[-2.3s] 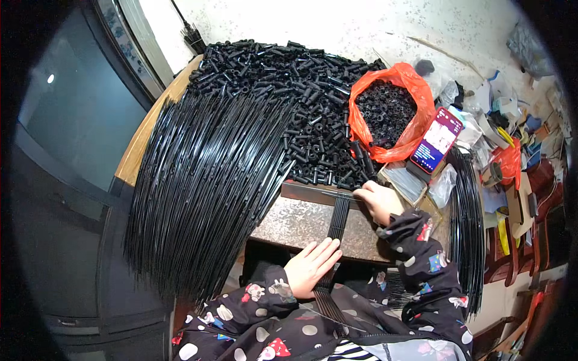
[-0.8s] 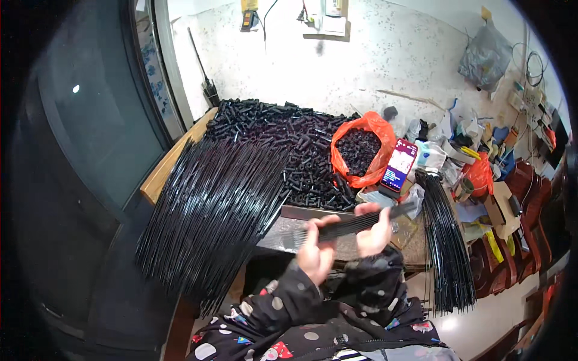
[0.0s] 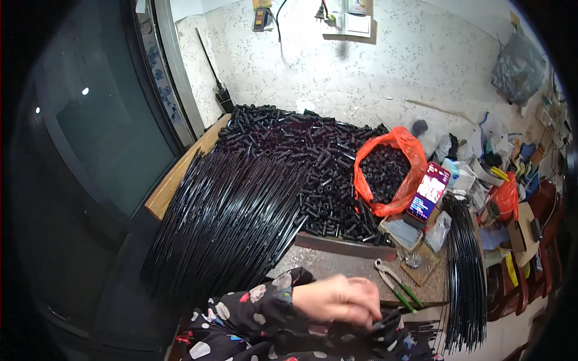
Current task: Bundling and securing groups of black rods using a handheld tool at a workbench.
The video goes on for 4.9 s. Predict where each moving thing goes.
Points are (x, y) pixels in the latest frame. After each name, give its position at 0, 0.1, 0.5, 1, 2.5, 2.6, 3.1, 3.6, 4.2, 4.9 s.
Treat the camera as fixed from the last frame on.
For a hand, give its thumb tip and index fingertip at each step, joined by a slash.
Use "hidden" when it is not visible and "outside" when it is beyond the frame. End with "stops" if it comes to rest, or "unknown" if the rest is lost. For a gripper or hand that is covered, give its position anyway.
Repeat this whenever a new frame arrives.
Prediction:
bundle of black umbrella ribs: (379, 332) (343, 329) (354, 323) hidden (337, 326) (337, 327) (329, 344) stops
long black plastic runner sleeve: hidden hidden hidden (328, 153) (329, 208) (331, 213) (331, 256) (310, 282) stops
short black plastic notched cap: hidden hidden hidden hidden hidden hidden (338, 253) (338, 283) stops
left hand: (370, 330)/(384, 323) (356, 318)/(393, 291) (313, 156)/(296, 161) (343, 165)/(343, 161) (341, 220)/(336, 216) (343, 228)/(338, 222) (352, 260)/(353, 265) (335, 297)/(342, 287) stops
right hand: (362, 282)/(351, 281) (365, 294)/(358, 292) (357, 327)/(352, 327) (354, 330)/(349, 329) (363, 286)/(359, 284) (364, 287)/(361, 286) (351, 294)/(352, 289) (355, 295)/(359, 291) (349, 301)/(355, 296) unknown

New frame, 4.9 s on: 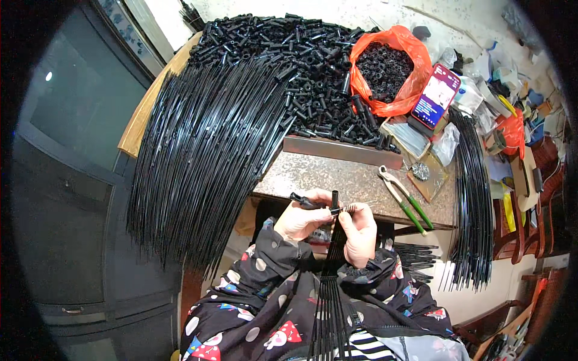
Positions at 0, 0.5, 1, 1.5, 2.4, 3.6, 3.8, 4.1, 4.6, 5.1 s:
bundle of black umbrella ribs: (330, 275) (330, 274) (328, 275) (327, 273) (326, 268) (329, 273) (326, 274) (329, 279) (332, 279) (341, 284)
long black plastic runner sleeve: (303, 200) (302, 200) (310, 214) (305, 208) (297, 174) (332, 189) (322, 192) (338, 203) (359, 209) (346, 256)
left hand: (335, 221)/(340, 209) (335, 218)/(340, 206) (341, 225)/(340, 213) (332, 224)/(337, 212) (328, 189)/(339, 179) (340, 209)/(333, 203) (331, 212)/(335, 204) (340, 237)/(347, 210) (350, 236)/(356, 221) (338, 261)/(343, 248)

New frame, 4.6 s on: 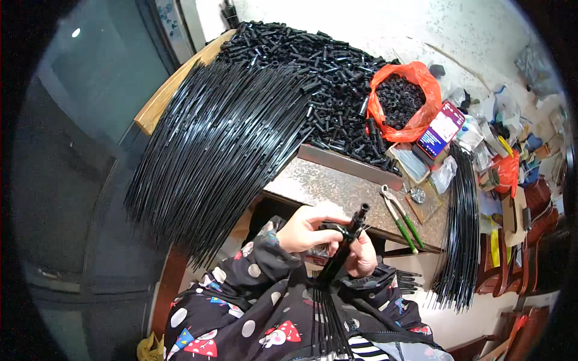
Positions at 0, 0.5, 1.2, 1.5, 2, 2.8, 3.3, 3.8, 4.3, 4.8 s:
bundle of black umbrella ribs: (323, 283) (331, 289) (312, 248) (321, 243) (319, 218) (307, 195) (314, 184) (311, 188) (310, 184) (316, 185)
green-handled pincers: (400, 217) (400, 217) (400, 217) (400, 217) (400, 217) (395, 208) (381, 243) (363, 234) (361, 232) (360, 245)
long black plastic runner sleeve: (358, 221) (339, 263) (325, 219) (331, 199) (320, 203) (309, 181) (322, 165) (317, 168) (312, 166) (324, 164)
left hand: (345, 244)/(353, 231) (332, 266)/(339, 254) (325, 246)/(332, 232) (337, 244)/(342, 220) (337, 234)/(339, 228) (337, 215)/(332, 205) (358, 235)/(345, 148) (352, 240)/(340, 150) (347, 245)/(344, 174) (356, 246)/(356, 181)
right hand: (360, 248)/(346, 237) (340, 272)/(334, 268) (327, 248)/(334, 239) (332, 235)/(343, 229) (329, 231)/(344, 223) (389, 246)/(397, 228) (385, 270)/(390, 262) (395, 275)/(388, 273) (383, 270)/(382, 259) (375, 279)/(370, 267)

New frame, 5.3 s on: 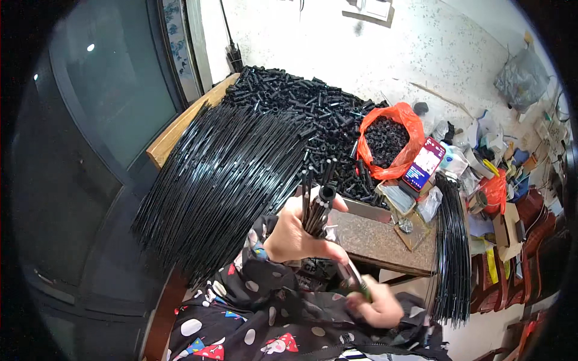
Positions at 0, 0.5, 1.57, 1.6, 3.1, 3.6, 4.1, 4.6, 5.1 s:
bundle of black umbrella ribs: (314, 221) (319, 226) (288, 226) (293, 227) (306, 232) (322, 227) (319, 233) (315, 230) (296, 239)
green-handled pincers: (355, 278) (344, 279) (374, 248) (375, 249) (340, 273) (351, 277) (351, 285) (337, 277) (394, 236)
long black plastic runner sleeve: (322, 204) (332, 213) (293, 217) (296, 219) (307, 218) (334, 221) (329, 220) (313, 218) (296, 235)
left hand: (349, 274)/(343, 225) (355, 258)/(351, 233) (322, 252)/(315, 238) (323, 253)/(316, 238) (339, 263)/(331, 229) (354, 278)/(350, 230) (360, 269)/(344, 244) (350, 252)/(338, 236) (330, 271)/(325, 236)
right hand: (363, 304)/(357, 288) (348, 314)/(337, 308) (385, 297)/(382, 279) (384, 298)/(382, 280) (348, 314)/(344, 293) (358, 314)/(353, 293) (357, 306)/(339, 293) (327, 306)/(330, 309) (404, 258)/(405, 247)

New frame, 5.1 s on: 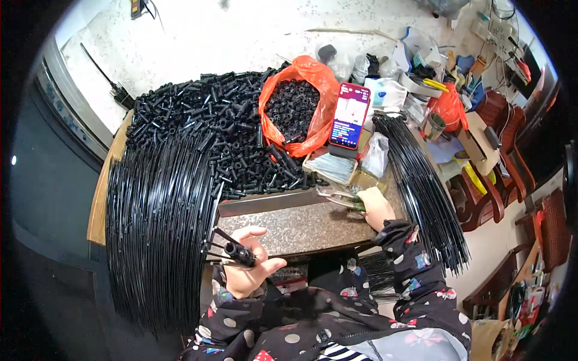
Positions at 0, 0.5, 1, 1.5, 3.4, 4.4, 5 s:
bundle of black umbrella ribs: (241, 257) (255, 251) (267, 261) (306, 256) (267, 261) (266, 250) (255, 251)
green-handled pincers: (348, 199) (358, 195) (376, 166) (374, 212) (335, 220) (332, 273) (328, 262)
long black plastic runner sleeve: (239, 254) (255, 249) (268, 257) (312, 244) (263, 248) (275, 237) (255, 238)
left hand: (291, 273)/(268, 240) (297, 267)/(280, 242) (307, 272)/(298, 255) (356, 273)/(331, 229) (314, 274)/(297, 226) (316, 257)/(296, 248) (307, 256)/(289, 234)
right hand: (370, 215)/(366, 204) (371, 212)/(369, 199) (371, 189)/(377, 183) (337, 252)/(351, 237) (339, 267)/(334, 259) (350, 289)/(328, 268) (344, 281)/(325, 257)

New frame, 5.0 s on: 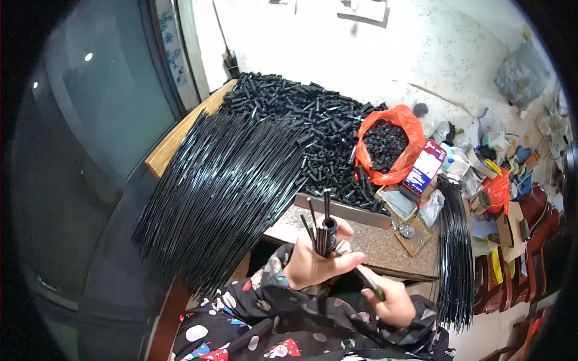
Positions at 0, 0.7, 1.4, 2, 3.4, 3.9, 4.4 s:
bundle of black umbrella ribs: (323, 244) (295, 248) (358, 278) (357, 282) (367, 254) (334, 279) (339, 282)
green-handled pincers: (368, 282) (387, 248) (398, 248) stops
long black plastic runner sleeve: (329, 233) (159, 178) hidden hidden hidden hidden hidden
short black plastic notched cap: hidden hidden hidden (350, 275) (370, 206) (353, 245) (358, 258)
left hand: (365, 265)/(358, 242) (186, 198)/(204, 210) (326, 296)/(316, 303) (370, 288)/(359, 283) (368, 207)/(374, 202) (350, 253)/(358, 243) (348, 266)/(358, 260)
right hand: (371, 304)/(367, 277) (389, 274)/(401, 261) (416, 275)/(410, 268) (384, 283)/(385, 278) (392, 250)/(388, 247) (368, 266)/(370, 258) (369, 273)/(372, 262)

